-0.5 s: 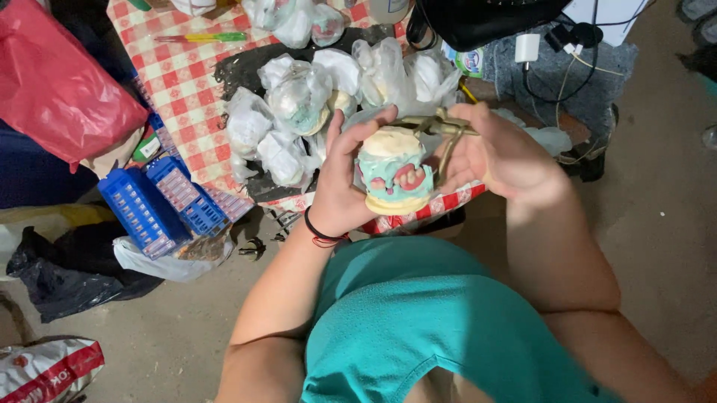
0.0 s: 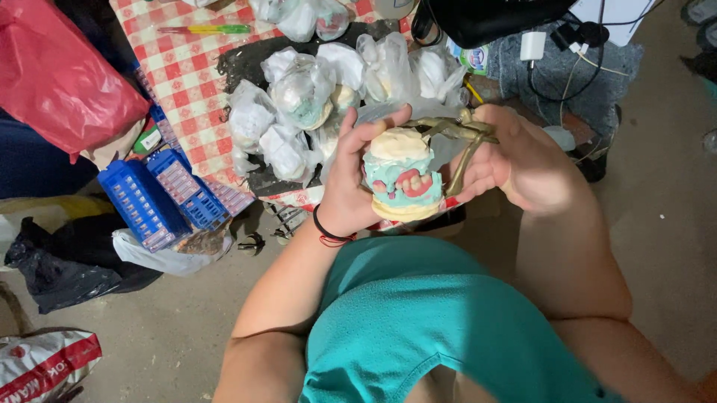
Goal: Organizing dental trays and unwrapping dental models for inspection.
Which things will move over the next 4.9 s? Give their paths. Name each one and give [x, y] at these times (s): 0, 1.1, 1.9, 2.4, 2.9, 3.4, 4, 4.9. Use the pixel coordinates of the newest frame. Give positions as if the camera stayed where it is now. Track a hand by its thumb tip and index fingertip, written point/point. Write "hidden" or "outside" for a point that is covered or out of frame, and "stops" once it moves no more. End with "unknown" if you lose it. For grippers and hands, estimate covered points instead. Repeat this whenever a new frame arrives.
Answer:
plaster dental model on brass articulator: [411, 170] [418, 184] [422, 183] [423, 173] [422, 171] [420, 167] [408, 150] [419, 171]
left hand: [425, 196]/[384, 133] [427, 204]/[392, 145] [432, 208]/[394, 144] [432, 199]/[407, 132] [436, 197]/[408, 131] [441, 211]/[397, 119] [424, 205]/[377, 108] [431, 209]/[392, 134]
right hand: [507, 118]/[475, 131] [524, 158]/[474, 146] [521, 138]/[473, 135] [477, 109]/[439, 122] [466, 110]/[435, 121] [459, 113]/[420, 116] [461, 118]/[422, 129] [484, 111]/[465, 136]

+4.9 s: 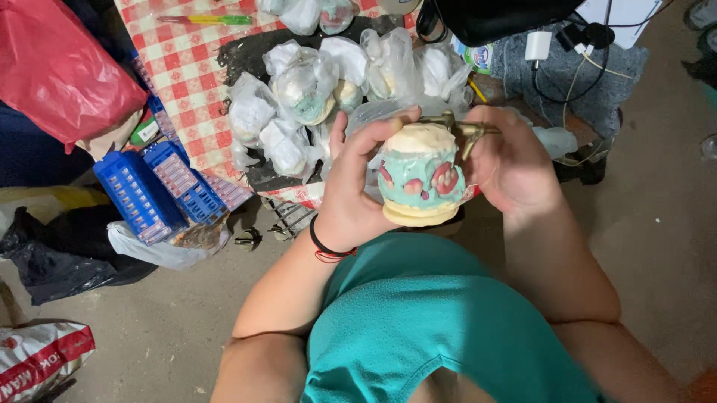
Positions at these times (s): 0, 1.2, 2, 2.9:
plaster dental model on brass articulator: [423, 171] [537, 136] [604, 199] outside
clear plastic bag: [379, 114] [404, 144] [415, 142] outside
left hand: [435, 211]/[398, 133] [372, 178]/[357, 169] [380, 150]/[369, 149] outside
right hand: [491, 112]/[470, 137] [600, 110]/[543, 105] [655, 230]/[612, 196] outside

